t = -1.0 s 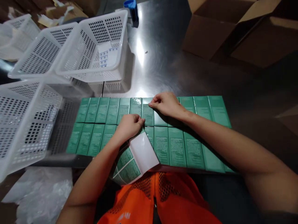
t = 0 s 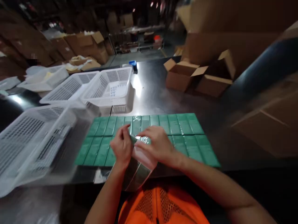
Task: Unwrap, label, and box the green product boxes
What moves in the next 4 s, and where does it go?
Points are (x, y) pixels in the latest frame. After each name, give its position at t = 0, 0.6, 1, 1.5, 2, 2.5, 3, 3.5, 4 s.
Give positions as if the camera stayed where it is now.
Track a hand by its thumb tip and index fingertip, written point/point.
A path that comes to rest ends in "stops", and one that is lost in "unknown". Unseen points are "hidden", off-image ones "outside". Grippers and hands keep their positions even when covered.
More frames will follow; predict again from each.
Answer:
label backing sheet: (140, 167) (136, 159) (127, 158) (137, 172) (138, 166) (139, 166) (145, 169) (141, 161) (136, 160)
green label sticker: hidden hidden (160, 175) (163, 121) (157, 124) (157, 125) (157, 125) stops
left hand: (126, 123)/(130, 121) (134, 133)/(132, 125) (122, 128)/(123, 123) (159, 126)/(157, 132) (155, 128)/(153, 134) (155, 129)/(153, 134) (151, 131)/(149, 134) (130, 126)/(130, 125) (117, 133)/(110, 129)
right hand: (139, 138)/(140, 133) (133, 151)/(135, 151) (180, 184)/(175, 182) (166, 113)/(166, 114) (158, 116)/(159, 118) (158, 117)/(159, 119) (155, 117)/(160, 112) (148, 161)/(154, 136) (150, 168)/(153, 147)

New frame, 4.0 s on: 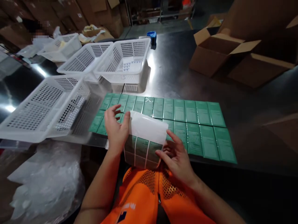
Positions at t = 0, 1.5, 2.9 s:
label backing sheet: (145, 141) (146, 146) (159, 141)
green label sticker: hidden (205, 134) (174, 114)
left hand: (127, 113)/(120, 108) (159, 109)/(158, 118) (176, 117)/(172, 120)
right hand: (158, 151)/(164, 132) (231, 126)/(229, 127) (180, 105)/(181, 105)

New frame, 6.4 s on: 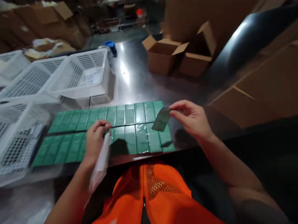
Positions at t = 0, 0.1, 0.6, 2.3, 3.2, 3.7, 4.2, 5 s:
label backing sheet: hidden (123, 169) (122, 158) (114, 162) (128, 167) (123, 153) (128, 166) (136, 187)
green label sticker: (161, 119) (152, 113) (137, 113) stops
green label sticker: hidden hidden hidden hidden hidden hidden (168, 177) (152, 139)
right hand: (167, 113)/(166, 110) (158, 107)/(158, 104) (138, 105)/(138, 105) (137, 112)/(137, 107) (128, 176)/(126, 157) (131, 154)/(121, 154) (159, 150)/(159, 143) (152, 129)/(153, 130)

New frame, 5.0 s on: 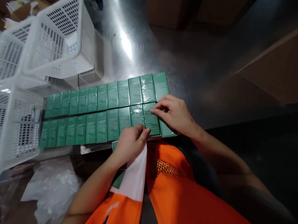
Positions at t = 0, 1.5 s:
label backing sheet: (132, 172) (116, 159)
green label sticker: (152, 122) (145, 124)
left hand: (149, 129)/(143, 139) (91, 109)/(97, 124)
right hand: (151, 110)/(153, 111) (121, 185)/(134, 143)

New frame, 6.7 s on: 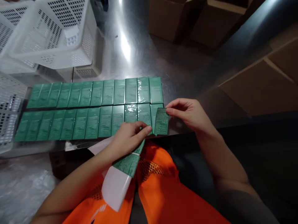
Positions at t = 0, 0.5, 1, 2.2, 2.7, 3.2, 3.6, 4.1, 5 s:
label backing sheet: (121, 173) (135, 169) (133, 169) hidden hidden (67, 148) (105, 143) (115, 131) (115, 135)
green label sticker: hidden hidden hidden hidden hidden (166, 101) (145, 89) (144, 93) (144, 93)
left hand: (152, 128)/(149, 133) (156, 131)/(149, 140) (156, 132)/(150, 140) unknown
right hand: (164, 109)/(165, 108) (158, 111)/(159, 111) (158, 112)/(159, 112) unknown

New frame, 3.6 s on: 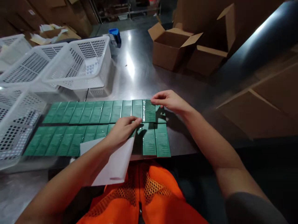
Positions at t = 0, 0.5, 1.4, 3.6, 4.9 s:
label backing sheet: (111, 162) (120, 150) (121, 154) hidden hidden
green label sticker: hidden hidden hidden (167, 96) (160, 113)
left hand: (143, 119)/(143, 125) (147, 117)/(143, 125) (129, 106)/(131, 119) (62, 151)/(62, 145) (157, 119)/(156, 125)
right hand: (150, 102)/(151, 102) (147, 103)/(148, 104) (146, 103)/(149, 94) (172, 81)/(172, 84) (160, 104)/(161, 105)

